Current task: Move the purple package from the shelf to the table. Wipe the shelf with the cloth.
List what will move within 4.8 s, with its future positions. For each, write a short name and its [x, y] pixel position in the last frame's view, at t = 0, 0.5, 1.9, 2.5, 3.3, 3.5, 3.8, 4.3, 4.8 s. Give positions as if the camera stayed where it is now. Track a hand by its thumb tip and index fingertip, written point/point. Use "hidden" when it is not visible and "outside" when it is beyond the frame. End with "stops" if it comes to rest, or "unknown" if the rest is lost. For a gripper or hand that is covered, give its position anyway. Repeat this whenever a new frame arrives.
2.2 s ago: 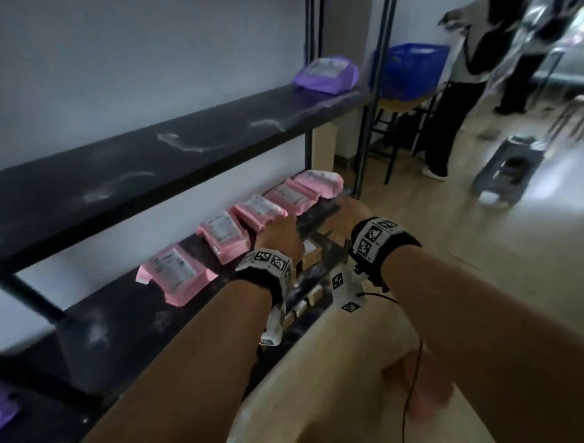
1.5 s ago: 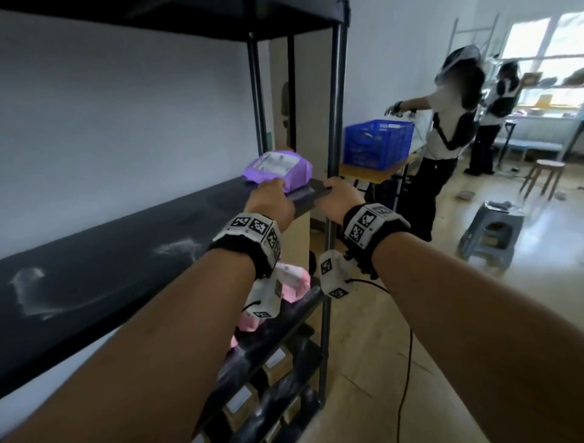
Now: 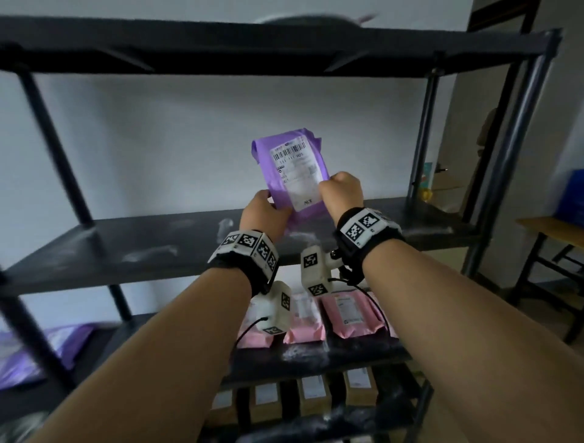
purple package with white label: [292, 174] [67, 243] [17, 345] [92, 341] stops
crumpled grey-white cloth: [20, 427] [20, 427] [20, 427] [20, 427] [20, 427] [20, 427] [15, 435] outside outside
left hand: [287, 204]/[275, 195] [12, 307]/outside outside [20, 367]/[39, 354] outside/[10, 371] outside outside outside outside/[54, 436]
right hand: [325, 188]/[321, 189] [81, 283]/[78, 271] [4, 354]/[13, 352] [72, 345]/[81, 341] [53, 356]/[73, 342] [28, 388]/[50, 370] [8, 428]/[34, 409] outside outside

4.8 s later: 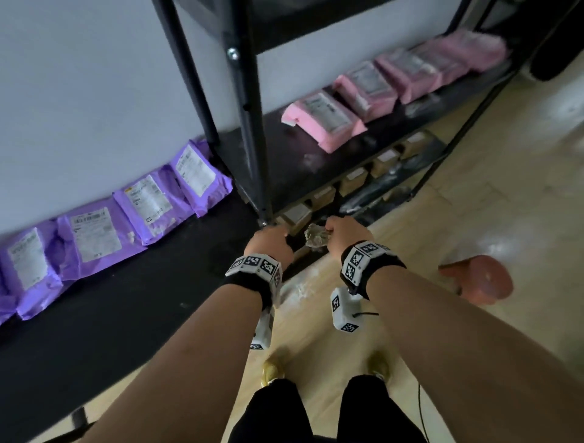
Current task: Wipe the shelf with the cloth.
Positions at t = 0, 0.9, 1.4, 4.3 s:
crumpled grey-white cloth: [316, 236] outside outside outside
left hand: [284, 242]/[289, 231] [568, 42]/[564, 40] outside outside
right hand: [335, 237]/[329, 228] outside outside outside

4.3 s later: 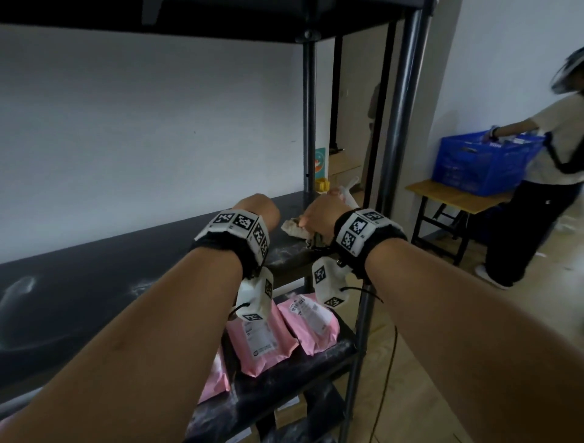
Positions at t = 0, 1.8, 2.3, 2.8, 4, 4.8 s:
crumpled grey-white cloth: [296, 227] hidden [252, 216] [265, 238] [288, 249] [260, 231]

